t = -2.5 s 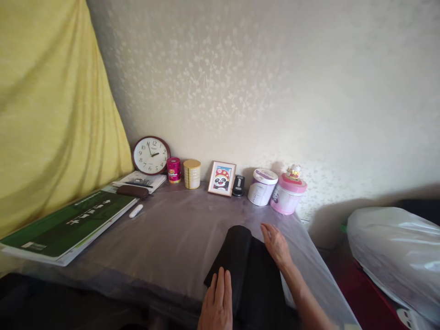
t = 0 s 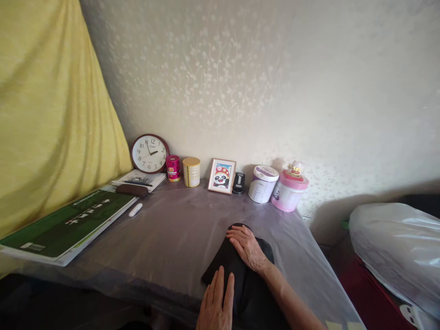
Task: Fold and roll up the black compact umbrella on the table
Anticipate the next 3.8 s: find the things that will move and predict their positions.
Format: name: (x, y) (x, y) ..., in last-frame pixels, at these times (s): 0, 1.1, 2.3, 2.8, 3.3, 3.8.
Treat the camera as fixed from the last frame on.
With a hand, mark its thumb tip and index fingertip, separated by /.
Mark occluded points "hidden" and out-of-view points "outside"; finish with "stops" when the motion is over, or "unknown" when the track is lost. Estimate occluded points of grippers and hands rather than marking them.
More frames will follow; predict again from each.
left hand: (212, 305)/(231, 276) (217, 327)/(225, 271) outside/(222, 274) (215, 323)/(215, 280) (217, 303)/(230, 269) (210, 306)/(225, 269)
right hand: (232, 239)/(225, 238) (271, 253)/(267, 257) (236, 230)/(238, 226) (225, 233)/(227, 226) (224, 252)/(216, 252) (231, 228)/(223, 229)

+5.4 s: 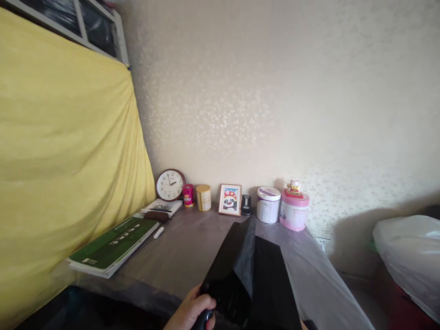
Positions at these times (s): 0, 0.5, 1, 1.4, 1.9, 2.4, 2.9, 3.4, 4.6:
black compact umbrella: (246, 277) (241, 277) (248, 283) (247, 283) stops
left hand: (214, 300)/(214, 299) (220, 314)/(225, 291) (225, 327)/(222, 285) (226, 327)/(220, 286) outside/(221, 288) (224, 329)/(219, 295) (219, 316)/(232, 285) (217, 313)/(228, 286) outside/(226, 285)

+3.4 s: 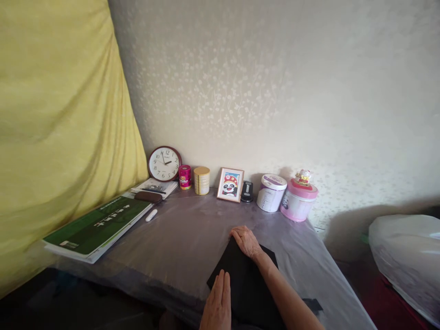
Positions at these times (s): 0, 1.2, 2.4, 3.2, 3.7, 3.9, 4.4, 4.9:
black compact umbrella: (245, 277) (248, 279) (244, 276) (242, 268) (247, 276) (246, 275) (246, 275) (243, 273)
left hand: (216, 304)/(227, 276) outside/(227, 277) (232, 322)/(234, 277) (227, 295)/(230, 272) (224, 322)/(231, 271) (223, 319)/(232, 272) outside/(230, 272) outside/(227, 274)
right hand: (233, 231)/(229, 238) (260, 251)/(259, 257) (226, 247)/(221, 254) (230, 231)/(227, 238) (274, 241)/(269, 245) (274, 257)/(269, 262) (267, 261)/(266, 261) (242, 237)/(241, 241)

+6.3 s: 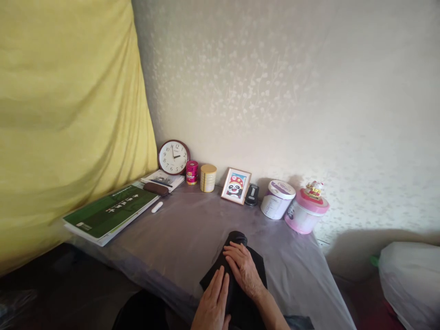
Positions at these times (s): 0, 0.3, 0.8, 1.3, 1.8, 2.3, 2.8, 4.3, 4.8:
left hand: (217, 316)/(229, 276) (217, 317)/(227, 275) (220, 316)/(227, 273) (217, 325)/(225, 274) (212, 325)/(222, 274) outside/(220, 275) (213, 326)/(215, 279) (214, 320)/(220, 275) (218, 318)/(220, 275)
right hand: (229, 258)/(222, 254) (231, 238)/(224, 236) (247, 231)/(241, 233) (270, 275)/(266, 274) (257, 270)/(257, 268) (232, 248)/(233, 243) (225, 252)/(223, 251) (226, 241)/(220, 245) (257, 241)/(252, 239)

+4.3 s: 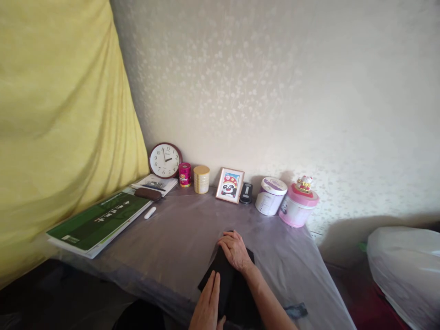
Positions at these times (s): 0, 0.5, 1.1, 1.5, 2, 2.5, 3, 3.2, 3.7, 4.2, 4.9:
left hand: (214, 320)/(217, 275) (218, 318)/(218, 275) (211, 326)/(215, 274) (211, 325)/(214, 275) (210, 323)/(213, 275) (210, 319)/(214, 274) (207, 317)/(211, 276) (206, 316)/(209, 277) (205, 317)/(208, 276) (209, 313)/(210, 275) (210, 312)/(208, 274)
right hand: (222, 241)/(216, 245) (253, 238)/(248, 237) (252, 262)/(251, 262) (237, 254)/(238, 247) (227, 255)/(227, 246) (221, 258)/(213, 257) (224, 266)/(216, 263) (222, 265)/(216, 257) (223, 237)/(217, 239) (253, 244)/(249, 241) (236, 265)/(238, 255)

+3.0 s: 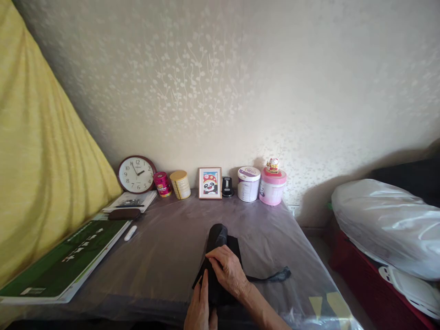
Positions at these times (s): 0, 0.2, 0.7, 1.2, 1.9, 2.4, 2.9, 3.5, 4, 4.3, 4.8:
right hand: (212, 258)/(204, 258) (211, 258)/(204, 253) (209, 233)/(204, 236) (239, 230)/(236, 229) (225, 254)/(226, 245) (210, 253)/(211, 244) (205, 259)/(200, 266) (202, 281)/(197, 290) (212, 271)/(204, 270) (215, 288)/(201, 286) (211, 252)/(204, 244)

